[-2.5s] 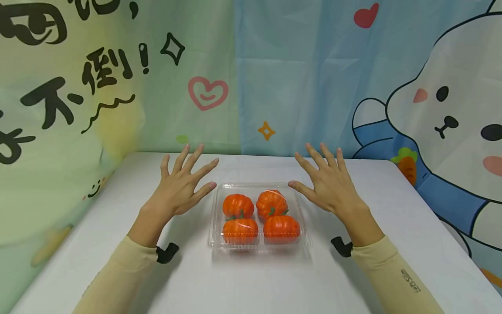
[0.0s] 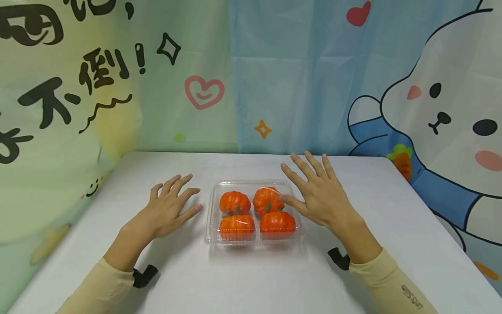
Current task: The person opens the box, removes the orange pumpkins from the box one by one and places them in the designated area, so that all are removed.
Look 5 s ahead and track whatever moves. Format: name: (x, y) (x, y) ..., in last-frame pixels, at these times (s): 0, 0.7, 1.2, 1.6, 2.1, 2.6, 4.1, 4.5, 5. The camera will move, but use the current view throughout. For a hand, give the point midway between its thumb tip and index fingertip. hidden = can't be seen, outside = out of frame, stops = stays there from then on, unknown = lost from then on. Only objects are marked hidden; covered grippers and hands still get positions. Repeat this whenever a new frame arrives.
left hand: (208, 198) (207, 210) (206, 213) (208, 216) (210, 221) (210, 228) (213, 230) stops
right hand: (287, 181) (279, 186) (273, 188) (266, 193) (256, 200) (242, 210) (229, 235) (229, 238) (237, 235)

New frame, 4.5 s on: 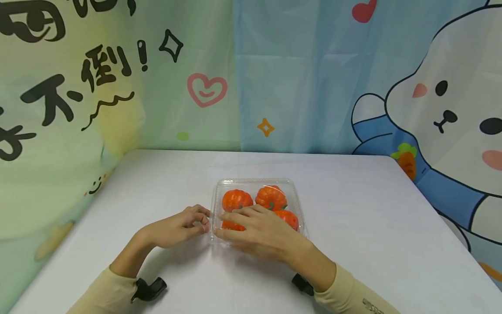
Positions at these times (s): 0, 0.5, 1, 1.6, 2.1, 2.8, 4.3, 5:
clear plastic clamshell box: (256, 210) (257, 210) (258, 209) (259, 207) (258, 207) (256, 205) (250, 206) (248, 205)
right hand: (232, 237) (239, 234) (237, 231) (237, 226) (236, 225) (238, 219) (253, 215) (258, 210)

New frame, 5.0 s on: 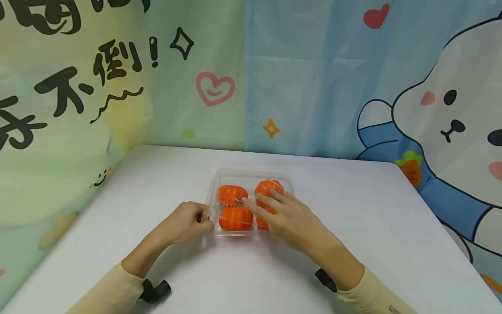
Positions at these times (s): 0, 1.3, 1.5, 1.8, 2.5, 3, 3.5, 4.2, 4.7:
right hand: (262, 210) (290, 175) (294, 170) (298, 165) (296, 166) (290, 173) (290, 178) stops

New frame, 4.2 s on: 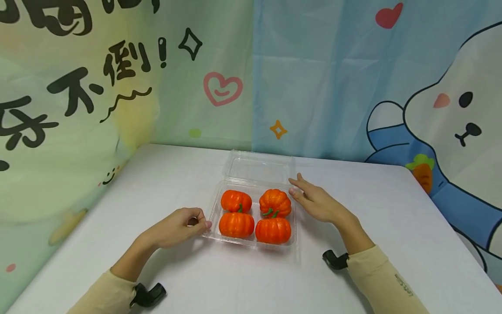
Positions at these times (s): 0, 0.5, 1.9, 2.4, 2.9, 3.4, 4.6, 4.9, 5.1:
small orange pumpkin: (273, 230) (273, 230) (273, 230) (273, 230) (273, 230) (274, 230) (293, 196) (304, 191) (315, 187)
right hand: (294, 184) (295, 183) (282, 209) (280, 216) (278, 217) (278, 218) (301, 202) (313, 198) (321, 191)

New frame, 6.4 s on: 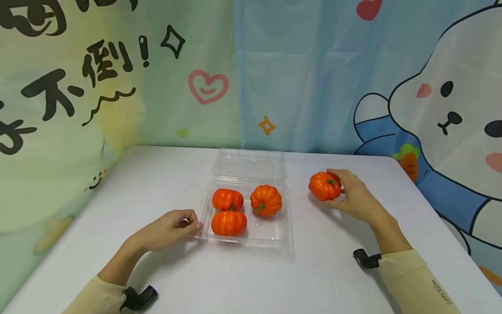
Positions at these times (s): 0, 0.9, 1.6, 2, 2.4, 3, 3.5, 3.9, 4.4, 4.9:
small orange pumpkin: (325, 186) (317, 190) stops
right hand: (331, 186) (324, 190) (322, 193) (321, 192) (317, 190) (307, 187) (297, 190) (289, 190) (283, 192) (278, 198)

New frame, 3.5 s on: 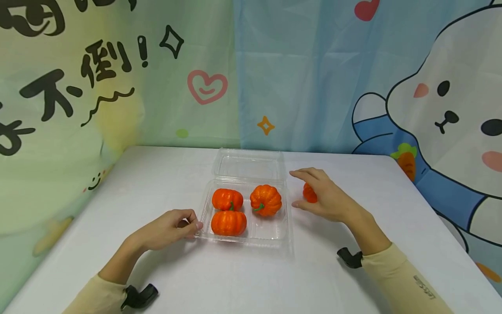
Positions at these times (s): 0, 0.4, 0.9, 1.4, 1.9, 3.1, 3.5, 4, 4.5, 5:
small orange pumpkin: (266, 201) (266, 201) (266, 201) (266, 201) (263, 202) (265, 204) (268, 198) (270, 198) (276, 194) (291, 189)
right hand: (297, 189) (289, 190) (283, 192) (278, 198) (274, 201) (271, 203) (271, 198) (275, 199) (282, 193) (297, 189)

